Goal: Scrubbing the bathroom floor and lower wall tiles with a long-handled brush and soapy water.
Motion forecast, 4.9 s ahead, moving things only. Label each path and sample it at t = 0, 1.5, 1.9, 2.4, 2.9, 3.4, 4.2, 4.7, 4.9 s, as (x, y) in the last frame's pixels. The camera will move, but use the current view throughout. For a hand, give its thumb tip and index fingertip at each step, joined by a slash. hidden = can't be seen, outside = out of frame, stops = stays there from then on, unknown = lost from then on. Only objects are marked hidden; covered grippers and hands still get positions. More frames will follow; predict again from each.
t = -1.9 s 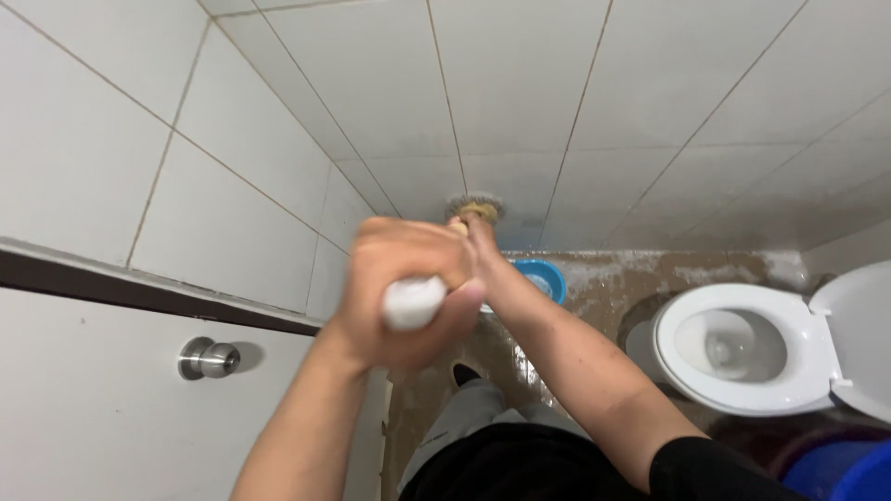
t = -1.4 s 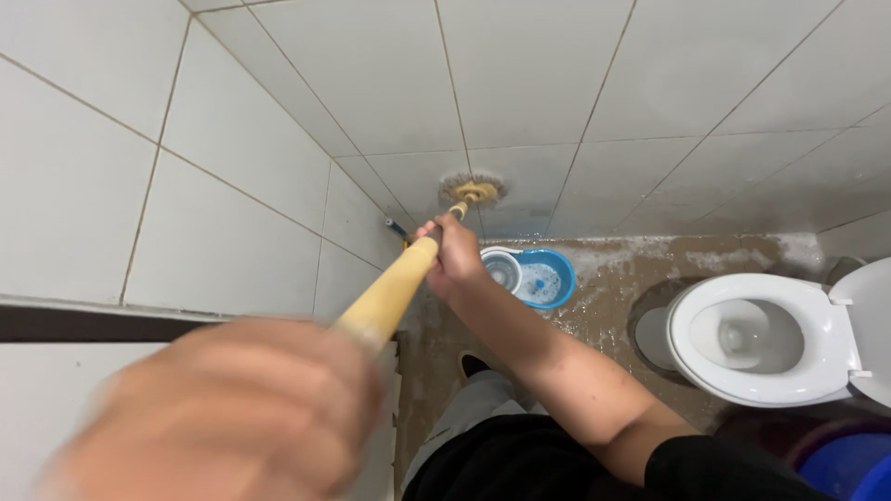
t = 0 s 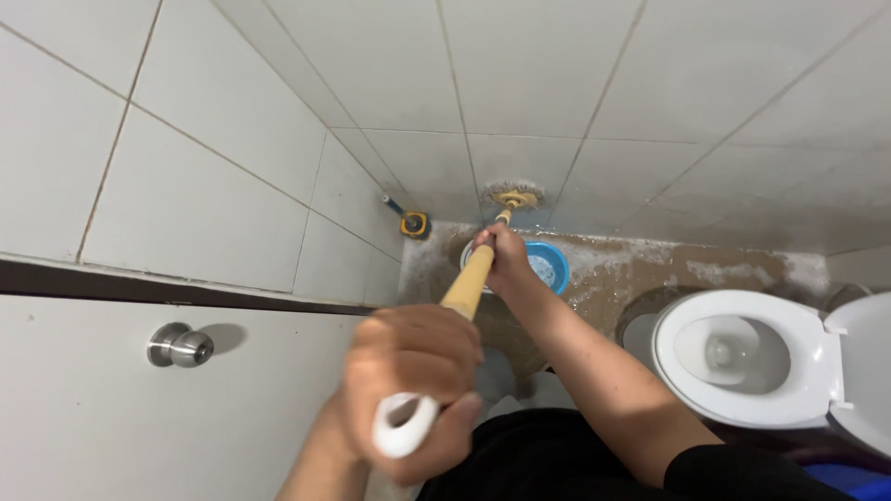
long-handled yellow scrub brush: (479, 262) (632, 269) (556, 264) (554, 258) (768, 257) outside (763, 252) (629, 253) (636, 253)
left hand: (470, 405)/(444, 407) (651, 305)/(630, 303) (626, 282)/(609, 280) (615, 253)/(599, 252) (874, 247)/(866, 243) outside (878, 244)/(874, 243) (738, 260)/(730, 258) (761, 264)/(755, 262)
right hand: (488, 229)/(488, 232) (632, 259)/(634, 264) (542, 256)/(542, 260) (538, 260)/(540, 267) (727, 264)/(726, 266) (843, 242)/(842, 244) (718, 256)/(716, 257) (587, 249)/(586, 253) (589, 249)/(587, 254)

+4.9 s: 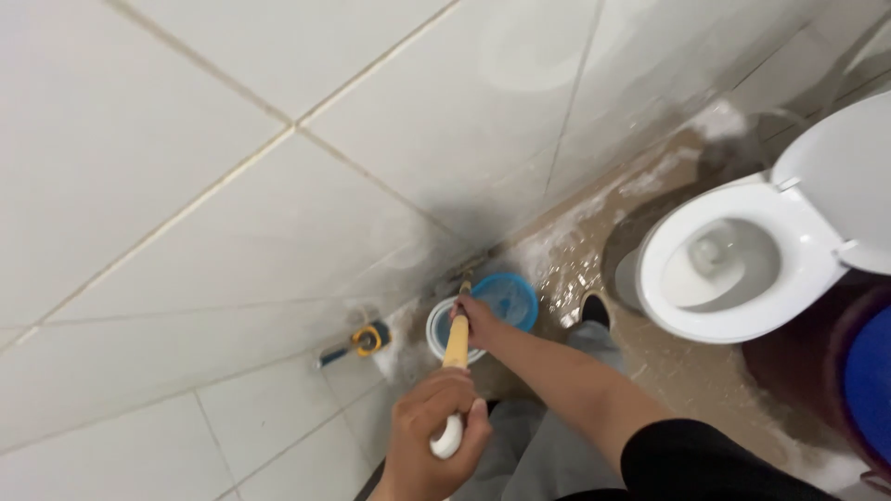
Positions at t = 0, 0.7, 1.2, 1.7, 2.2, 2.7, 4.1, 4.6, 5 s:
long-handled yellow scrub brush: (458, 334) (647, 211) (618, 214) (724, 135) (874, 17) (739, 124) (630, 175) (554, 201) (659, 157)
left hand: (481, 403)/(472, 412) (687, 370)/(680, 384) (694, 301)/(687, 316) outside outside outside (533, 319)/(539, 329) (369, 361)/(392, 381) (546, 276)/(557, 289)
right hand: (454, 300)/(455, 309) (633, 155)/(629, 163) (597, 175)/(595, 181) (660, 143)/(657, 147) (772, 42)/(768, 47) (676, 135)/(672, 138) (666, 98)/(661, 107) (613, 124)/(621, 121) (683, 92)/(685, 95)

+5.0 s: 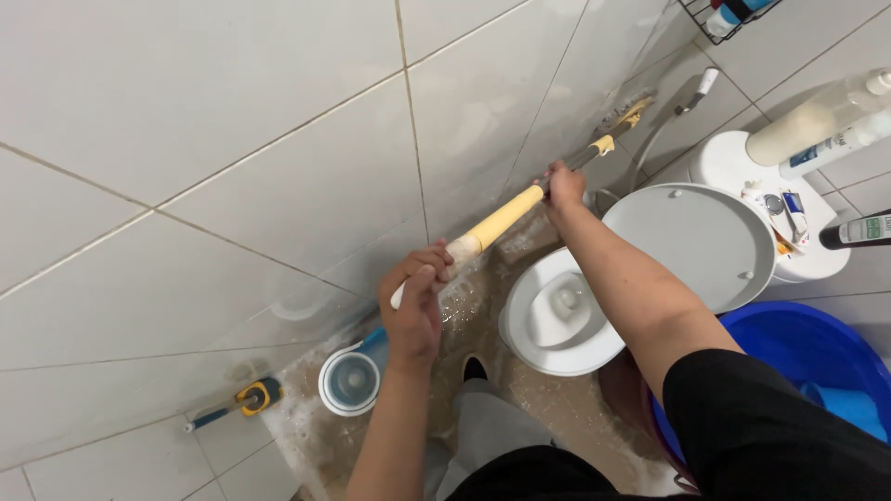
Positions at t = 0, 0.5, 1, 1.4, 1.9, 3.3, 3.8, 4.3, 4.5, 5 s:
long-handled yellow scrub brush: (522, 203) (468, 226) (509, 220) (392, 300) (192, 474) (256, 449) (258, 413) (207, 453) (166, 493) outside
left hand: (422, 271)/(430, 282) (310, 330)/(328, 342) (401, 306)/(408, 318) (202, 444)/(224, 461) outside outside outside outside outside outside
right hand: (550, 163)/(553, 166) (514, 179)/(517, 181) (546, 174)/(544, 177) (446, 239)/(454, 236) (277, 368)/(277, 375) (272, 375)/(279, 379) (283, 363)/(288, 367) (245, 382)/(244, 391) (206, 402)/(206, 409) (167, 442)/(171, 449)

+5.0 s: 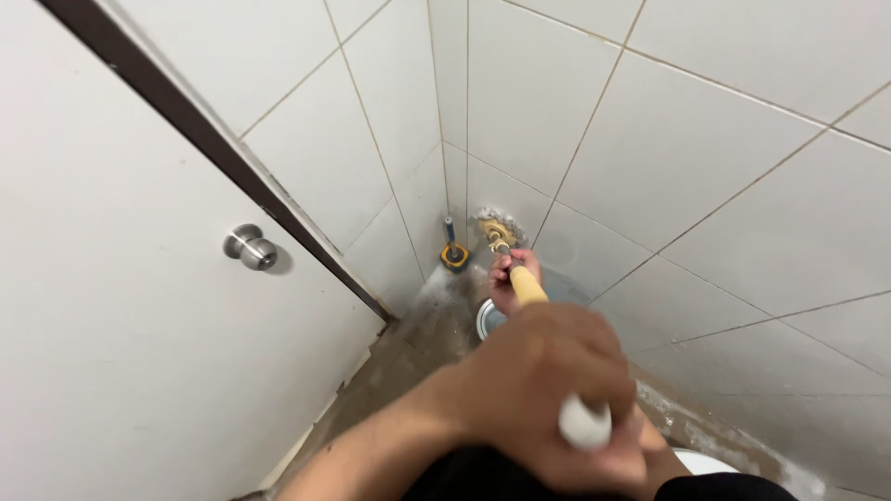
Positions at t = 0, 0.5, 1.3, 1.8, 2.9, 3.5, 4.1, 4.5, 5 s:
long-handled yellow scrub brush: (525, 284) (422, 346) (474, 194) (479, 199) (413, 258) (569, 221) (638, 349) (592, 292) (522, 300)
left hand: (627, 447)/(604, 428) (396, 416)/(355, 416) (410, 122)/(408, 165) (432, 115)/(421, 161) (636, 150)/(742, 179) (533, 341)/(498, 337) (618, 357)/(584, 377) (503, 261)/(480, 302) (537, 355)/(509, 358)
right hand: (511, 249)/(507, 254) (480, 245)/(467, 251) (505, 200)/(505, 208) (507, 201)/(503, 206) (481, 155)/(472, 177) (505, 196)/(490, 202) (661, 338)/(651, 339) (626, 292)/(626, 297) (563, 271)/(536, 278)

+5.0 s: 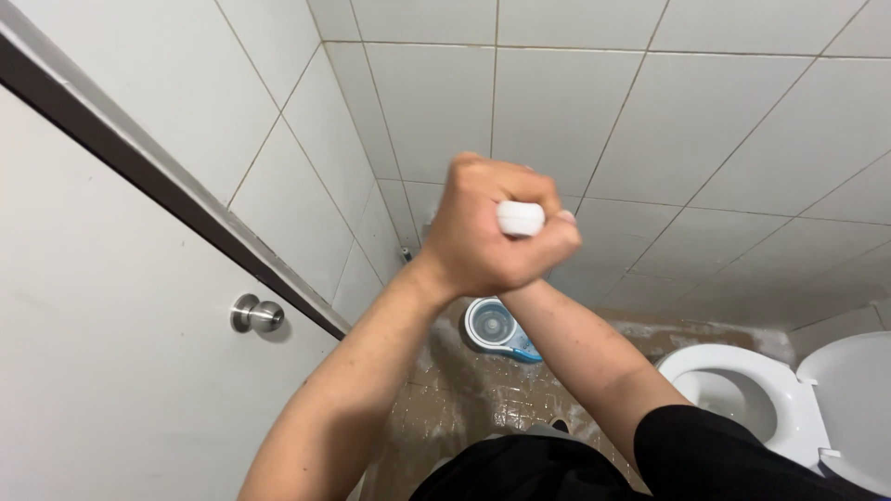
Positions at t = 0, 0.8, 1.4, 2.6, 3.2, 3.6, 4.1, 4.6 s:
long-handled yellow scrub brush: (518, 218) (616, 222) (558, 209) (617, 222) (703, 228) (540, 233) (463, 236) (525, 259)
left hand: (557, 218)/(539, 237) (554, 177)/(545, 219) (479, 161)/(465, 210) (649, 153)/(639, 181) (712, 156)/(710, 174) (574, 160)/(568, 176) (491, 191)/(485, 193) (557, 215)/(551, 214)
right hand: (530, 198)/(514, 214) (636, 226)/(634, 232) (582, 215)/(581, 218) (603, 238)/(600, 244) (693, 253)/(695, 258) (526, 261)/(530, 266) (453, 261)/(450, 269) (515, 281)/(511, 289)

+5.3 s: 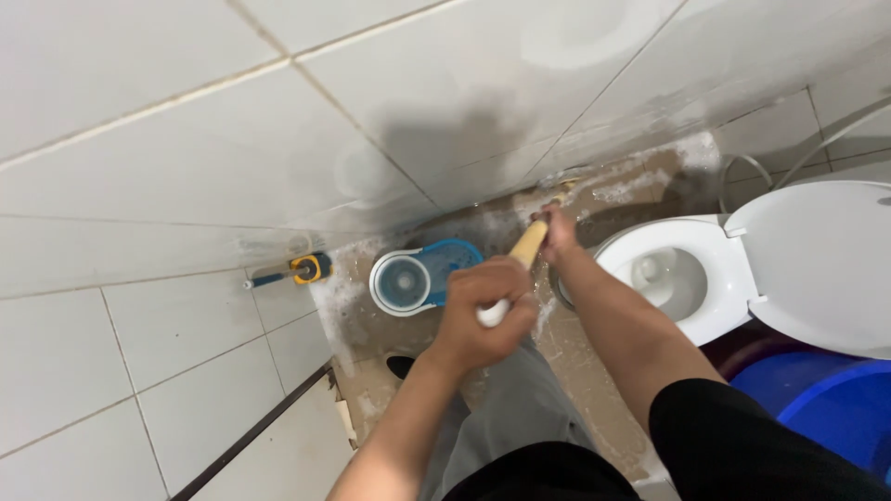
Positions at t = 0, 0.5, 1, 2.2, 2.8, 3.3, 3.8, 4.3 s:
long-handled yellow scrub brush: (530, 241) (471, 247) (535, 234) (763, 136) (728, 154) (762, 137) (688, 181) (804, 135)
left hand: (526, 300)/(519, 305) (480, 306)/(474, 315) (541, 315)/(535, 313) outside outside outside/(890, 124) (843, 166)/(840, 177) outside
right hand: (542, 205)/(539, 208) (476, 218)/(473, 225) (540, 203)/(534, 208) (712, 126)/(709, 129) (663, 156)/(660, 159) (709, 134)/(706, 137) (627, 181)/(623, 184) (733, 131)/(729, 133)

